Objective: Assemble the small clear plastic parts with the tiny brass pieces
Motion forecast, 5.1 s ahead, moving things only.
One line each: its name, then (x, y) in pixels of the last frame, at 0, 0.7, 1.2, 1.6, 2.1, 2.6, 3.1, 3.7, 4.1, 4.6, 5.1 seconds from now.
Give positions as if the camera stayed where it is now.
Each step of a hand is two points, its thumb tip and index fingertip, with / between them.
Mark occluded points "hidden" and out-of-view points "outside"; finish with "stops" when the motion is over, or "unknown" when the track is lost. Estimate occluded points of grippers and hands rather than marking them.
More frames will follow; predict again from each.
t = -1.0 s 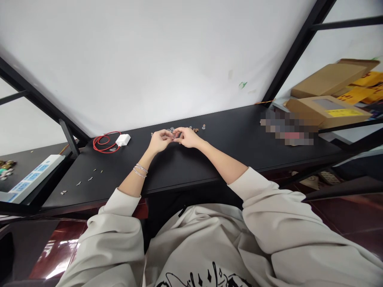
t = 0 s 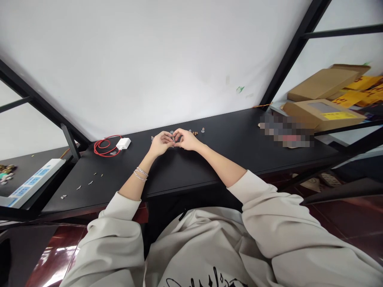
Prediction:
small clear plastic part: (174, 143) (174, 144) (172, 143) (168, 142) (166, 141) hidden hidden hidden hidden hidden hidden
left hand: (176, 144)/(172, 137) (176, 147)/(172, 143) (174, 145)/(172, 141) (167, 145)/(167, 140) (166, 143)/(164, 141) (170, 139)/(171, 133) (171, 138)/(173, 134) stops
right hand: (172, 147)/(173, 137) (175, 147)/(176, 143) (175, 147)/(175, 140) (178, 140)/(177, 133) (177, 138)/(176, 134) (178, 137)/(177, 133) (180, 137)/(176, 132) (181, 138)/(178, 135) (179, 137)/(176, 130) stops

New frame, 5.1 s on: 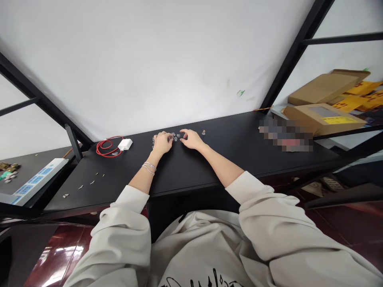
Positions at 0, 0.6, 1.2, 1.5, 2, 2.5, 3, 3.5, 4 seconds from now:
tiny brass piece: hidden hidden hidden hidden hidden hidden (194, 134) (184, 132) (181, 135)
left hand: (172, 139)/(174, 138) (177, 134)/(175, 132) (179, 137)/(176, 132) (178, 136)/(174, 134) (179, 133)/(178, 135) (181, 142)/(178, 137) (181, 139)/(179, 137) stops
right hand: (181, 139)/(180, 132) (175, 137)/(176, 134) (178, 136)/(173, 135) (189, 126)/(185, 124) (194, 137)/(193, 135) (195, 136)/(192, 133) (195, 137)/(193, 135) (183, 132)/(185, 132) (179, 135)/(180, 136)

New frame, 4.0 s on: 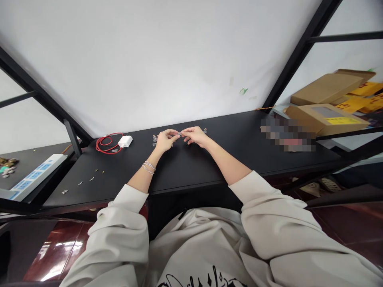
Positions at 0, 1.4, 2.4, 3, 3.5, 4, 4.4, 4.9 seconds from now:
small clear plastic part: (181, 134) (179, 135) (180, 138) (178, 139) (178, 140) stops
left hand: (180, 136)/(178, 134) (182, 137)/(179, 136) (181, 138)/(180, 137) (179, 137)/(179, 136) (178, 141)/(178, 139) (178, 143)/(179, 142) stops
right hand: (180, 133)/(180, 134) (177, 134)/(179, 135) (178, 138)/(179, 138) (179, 141)/(181, 136) (179, 145)/(179, 138) (198, 130)/(195, 126) (195, 135)/(194, 131) (191, 131)/(192, 133)

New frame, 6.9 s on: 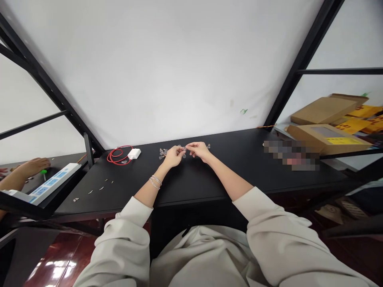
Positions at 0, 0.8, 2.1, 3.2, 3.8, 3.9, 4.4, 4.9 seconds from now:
small clear plastic part: (184, 148) (184, 149) (168, 148) hidden hidden hidden hidden hidden
small clear plastic part: (185, 148) (185, 148) (185, 148) (185, 148) (185, 148) (185, 148) (186, 152) (183, 156)
left hand: (184, 152)/(185, 151) (186, 149)/(185, 150) (168, 148)/(168, 148) (186, 157)/(186, 152) (179, 154)/(179, 153) (179, 154)/(180, 153) (186, 159)/(187, 161) (181, 159)/(181, 156)
right hand: (185, 148)/(186, 148) (185, 152)/(183, 146) (192, 143)/(194, 140) (191, 155)/(191, 151) (185, 156)/(184, 151) (187, 155)/(185, 151) (187, 152)/(185, 150) (185, 156)/(184, 156)

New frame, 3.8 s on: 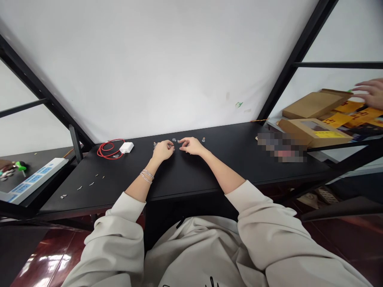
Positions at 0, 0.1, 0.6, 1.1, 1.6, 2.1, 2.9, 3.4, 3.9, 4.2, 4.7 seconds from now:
small clear plastic part: (178, 141) (178, 141) (180, 145) (177, 149) (176, 145) (175, 143) (177, 143) (177, 144) (177, 144) stops
tiny brass piece: hidden hidden hidden hidden hidden hidden (194, 142) (180, 143) (177, 144) (177, 146) hidden
left hand: (173, 147)/(173, 146) (173, 148)/(174, 146) (180, 153)/(181, 154) (175, 152)/(176, 150) (176, 148)/(175, 147) (177, 145)/(176, 143) (177, 144)/(175, 143) (177, 145)/(177, 143) (179, 145)/(178, 143) (180, 147)/(178, 144) (181, 148)/(179, 145)
right hand: (180, 149)/(178, 144) (181, 148)/(180, 144) (181, 145)/(179, 143) (180, 149)/(178, 149) (193, 142)/(195, 138) (195, 145)/(195, 141) (195, 144)/(193, 142) (179, 144)/(180, 144) (175, 145)/(179, 143) (175, 147)/(178, 145) (175, 151)/(180, 146)

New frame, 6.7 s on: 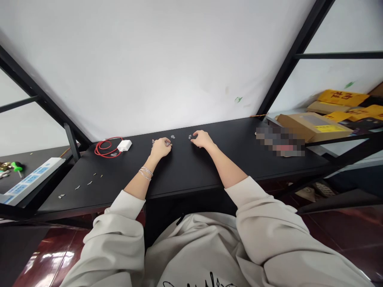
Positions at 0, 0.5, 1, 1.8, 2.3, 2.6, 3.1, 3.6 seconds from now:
small clear plastic part: (172, 136) (178, 139) (184, 142) (185, 142) (184, 142) stops
tiny brass piece: hidden hidden (194, 137) (186, 136) (185, 139) (184, 139) hidden hidden
left hand: (170, 147)/(171, 144) (174, 139)/(176, 136) (183, 144)/(185, 144) (188, 144)/(186, 143) (186, 142)/(185, 142) (187, 142)/(185, 142) (184, 138)/(184, 140) (184, 137)/(185, 140)
right hand: (191, 141)/(193, 136) (192, 142)/(192, 137) (195, 143)/(193, 140) (184, 137)/(185, 138) (184, 139)/(185, 139) (185, 139)/(184, 139) (182, 142)/(182, 136) (182, 141)/(182, 137)

